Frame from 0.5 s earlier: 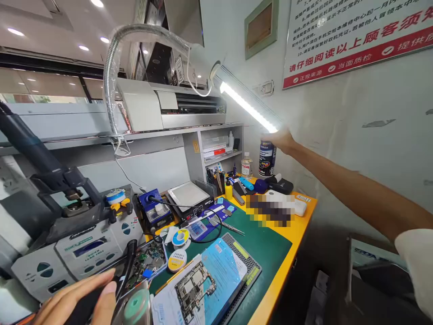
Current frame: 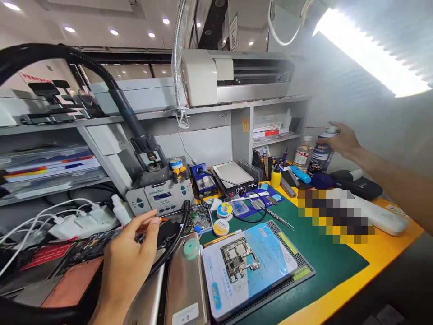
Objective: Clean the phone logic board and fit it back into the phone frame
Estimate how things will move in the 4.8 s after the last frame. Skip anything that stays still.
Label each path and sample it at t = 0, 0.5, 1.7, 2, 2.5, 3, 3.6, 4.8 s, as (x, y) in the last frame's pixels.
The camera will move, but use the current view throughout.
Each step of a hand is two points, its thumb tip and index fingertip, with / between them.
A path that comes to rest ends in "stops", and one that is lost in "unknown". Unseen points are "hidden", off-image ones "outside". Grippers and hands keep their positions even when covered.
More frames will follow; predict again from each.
white and grey toothbrush: hidden hidden (266, 188) (250, 196) (278, 175) (268, 231) (262, 236) (271, 249)
left hand: (152, 218)/(157, 215) (187, 230)/(181, 228) (186, 237)/(193, 236) (202, 243)/(202, 241) (201, 245)/(208, 241) (223, 274)/(225, 237) (227, 274)/(228, 235) (228, 275)/(231, 242)

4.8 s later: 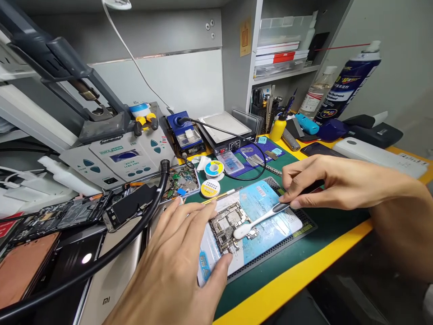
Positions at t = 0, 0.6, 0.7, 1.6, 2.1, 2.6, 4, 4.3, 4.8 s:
white and grey toothbrush: (272, 212) (274, 209) (274, 208) (271, 209) (273, 205) (274, 206) (271, 188) (265, 165) (262, 182)
right hand: (288, 210)/(283, 213) (289, 205)/(280, 205) (289, 205)/(280, 205) (289, 205)/(278, 204) (288, 199)/(281, 201) (292, 200)/(287, 206) (299, 174)/(292, 172) (284, 140)/(274, 140) (270, 147)/(263, 154)

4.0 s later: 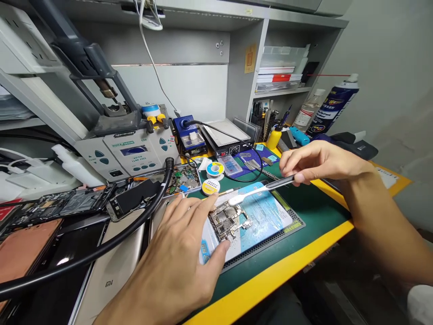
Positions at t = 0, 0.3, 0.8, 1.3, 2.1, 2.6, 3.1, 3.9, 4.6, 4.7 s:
white and grey toothbrush: (267, 188) (262, 167) (259, 182) (257, 189) (256, 187) (258, 187) (261, 183) (256, 189) (261, 184) (264, 182)
right hand: (290, 175)/(285, 174) (279, 147)/(270, 146) (267, 151)/(261, 157) (258, 170)/(259, 179) (257, 169)/(256, 177) (260, 167)/(259, 177) (263, 167)/(262, 176) (260, 169)/(260, 179) (261, 166)/(269, 174) (263, 163)/(269, 173)

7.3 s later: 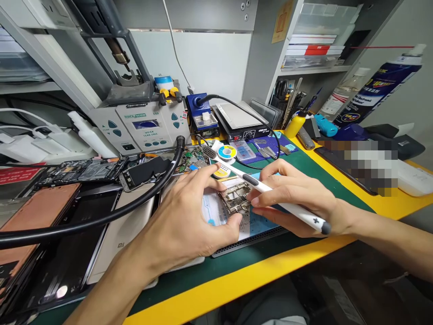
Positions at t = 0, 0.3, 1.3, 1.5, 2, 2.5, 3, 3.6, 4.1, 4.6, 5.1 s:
white and grey toothbrush: (260, 187) (260, 187) (291, 164) (286, 173) (276, 177) (277, 182) (286, 172) (292, 165) (287, 166) (289, 172) (286, 171)
left hand: (232, 213)/(221, 169) (231, 213)/(222, 168) (229, 217)/(226, 169) (228, 216)/(225, 170) (227, 217)/(228, 173) (227, 216)/(228, 173) (226, 217)/(228, 177) (226, 216)/(228, 176) (226, 216)/(229, 176) (226, 215)/(228, 175) (225, 215)/(229, 180)
right hand: (257, 209)/(253, 209) (256, 209)/(251, 209) (327, 143)/(306, 152) (301, 161)/(299, 164) (287, 165)/(288, 170) (301, 162)/(293, 168) (304, 160)/(298, 167) (309, 153)/(298, 159) (302, 154)/(292, 160) (303, 158)/(296, 165) (301, 157)/(293, 162)

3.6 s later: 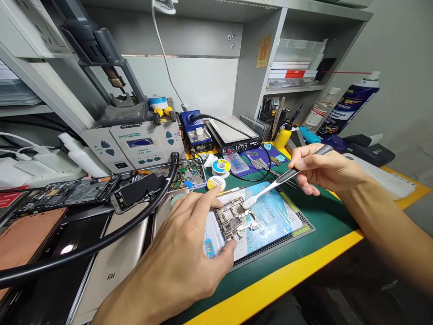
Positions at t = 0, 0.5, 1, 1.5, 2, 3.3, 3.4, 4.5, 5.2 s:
white and grey toothbrush: (283, 178) (278, 179) (281, 185) (278, 183) (284, 195) (271, 187) (274, 182) (267, 180) (272, 184)
right hand: (297, 167)/(288, 172) (291, 167)/(282, 173) (292, 171)/(287, 178) (290, 171)/(284, 175) (301, 180)/(293, 186) (266, 178)/(277, 179) (266, 177)/(275, 177) (264, 167)/(265, 160) (267, 165)/(267, 156)

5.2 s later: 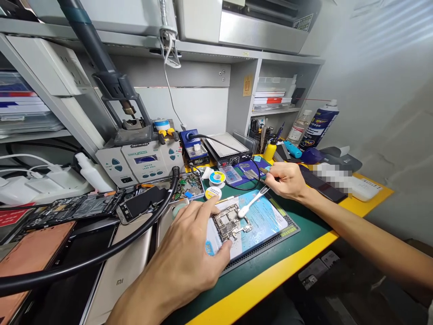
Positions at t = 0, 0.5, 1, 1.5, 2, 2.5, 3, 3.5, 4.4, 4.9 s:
white and grey toothbrush: (262, 191) (260, 181) (255, 189) (253, 190) (253, 190) (261, 198) (253, 209) (255, 208) (266, 200) (266, 201)
right hand: (257, 175)/(257, 167) (260, 169)/(261, 163) (253, 177)/(253, 171) (254, 178)/(254, 170) (254, 178)/(255, 172) (257, 184)/(261, 183) (250, 191)/(269, 199) (251, 189)/(273, 198) (259, 184)/(264, 184) (260, 188)/(263, 187)

